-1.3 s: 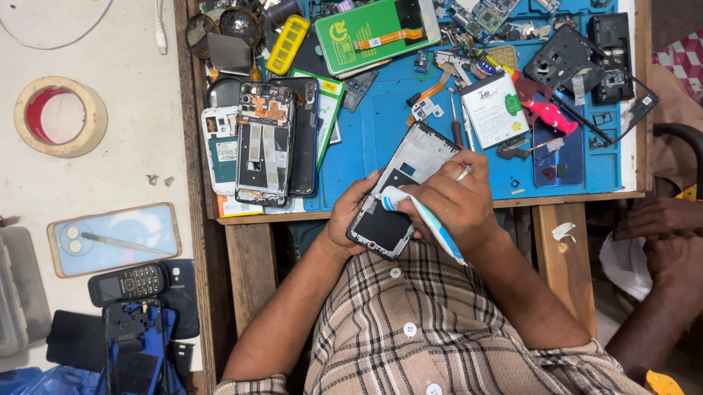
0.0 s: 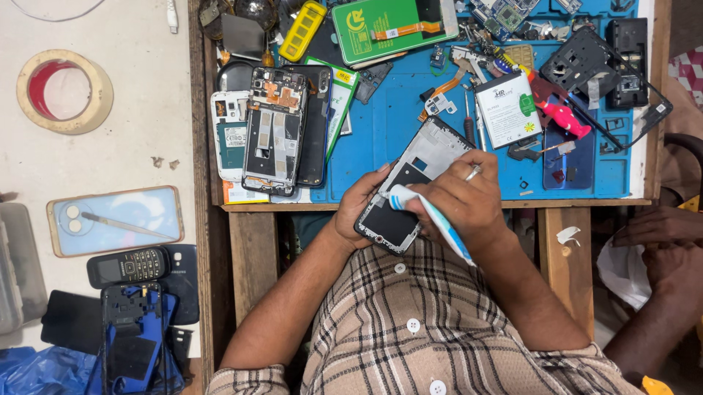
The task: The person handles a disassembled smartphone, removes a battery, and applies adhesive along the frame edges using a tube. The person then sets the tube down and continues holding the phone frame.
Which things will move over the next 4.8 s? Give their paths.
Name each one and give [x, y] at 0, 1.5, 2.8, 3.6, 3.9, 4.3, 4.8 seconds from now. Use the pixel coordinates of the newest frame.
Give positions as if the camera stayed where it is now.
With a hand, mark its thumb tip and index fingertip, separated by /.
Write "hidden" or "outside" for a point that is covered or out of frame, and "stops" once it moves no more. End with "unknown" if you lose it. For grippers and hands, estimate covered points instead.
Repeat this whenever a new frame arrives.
black and silver smartphone frame: [415, 184] [416, 184] [417, 184] [417, 182] [418, 182] [407, 179] [399, 169]
white and blue adhesive tube: [434, 218] [423, 232] [419, 237] [412, 248] [414, 249] [558, 199] [570, 174]
left hand: [383, 166]/[416, 170] [385, 165]/[419, 166] [389, 165]/[423, 163] [388, 165]/[421, 164] [389, 166]/[422, 163] [371, 153]/[430, 154] [359, 153]/[423, 138]
right hand: [401, 201]/[411, 191] [393, 216]/[399, 203] [388, 221]/[398, 213] [380, 231]/[389, 219] [380, 234]/[388, 224] [542, 196]/[506, 180] [572, 156]/[544, 140]

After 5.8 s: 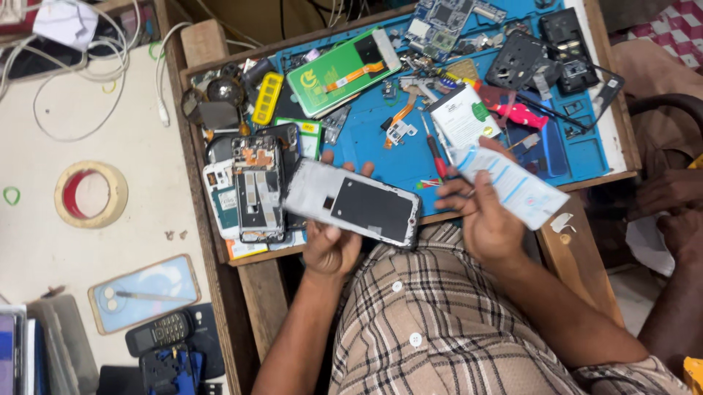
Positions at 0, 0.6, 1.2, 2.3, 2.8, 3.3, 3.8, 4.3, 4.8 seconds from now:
black and silver smartphone frame: [353, 203] [393, 208] [399, 237] [322, 193] stops
white and blue adhesive tube: [511, 183] [489, 150] [458, 138] [447, 252] [419, 271] [416, 273] [420, 269] [420, 265] [432, 254]
left hand: [338, 228]/[329, 156] [405, 248]/[353, 183] [360, 204]/[419, 199] [280, 202]/[323, 158] [280, 207]/[322, 160] stops
right hand: [483, 173]/[482, 142] [494, 136]/[464, 109] [461, 130]/[417, 119] [412, 240]/[404, 225] [388, 264]/[375, 240] [386, 265]/[371, 240] [388, 257]/[377, 237] [390, 251]/[380, 233] [400, 238]/[395, 224]

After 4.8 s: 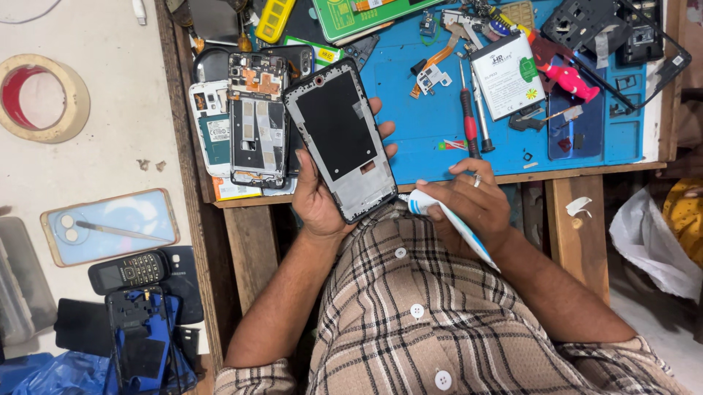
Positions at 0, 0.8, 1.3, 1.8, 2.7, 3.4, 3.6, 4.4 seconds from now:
black and silver smartphone frame: [339, 140] [338, 157] [331, 137] [346, 138] [375, 141] [367, 128] stops
white and blue adhesive tube: [454, 223] [482, 84] hidden hidden [394, 72] stops
left hand: [293, 152]/[344, 98] [284, 158]/[345, 116] [293, 146]/[329, 103] [384, 134]/[403, 120] [336, 128]/[380, 88] [322, 114]/[387, 89] [320, 113]/[384, 87] [320, 117]/[379, 87]
right hand: [426, 202]/[421, 185] [449, 116]/[453, 113] [342, 50]/[357, 55] outside [507, 14]/outside [435, 12]/outside [436, 13]/outside [436, 15]/outside

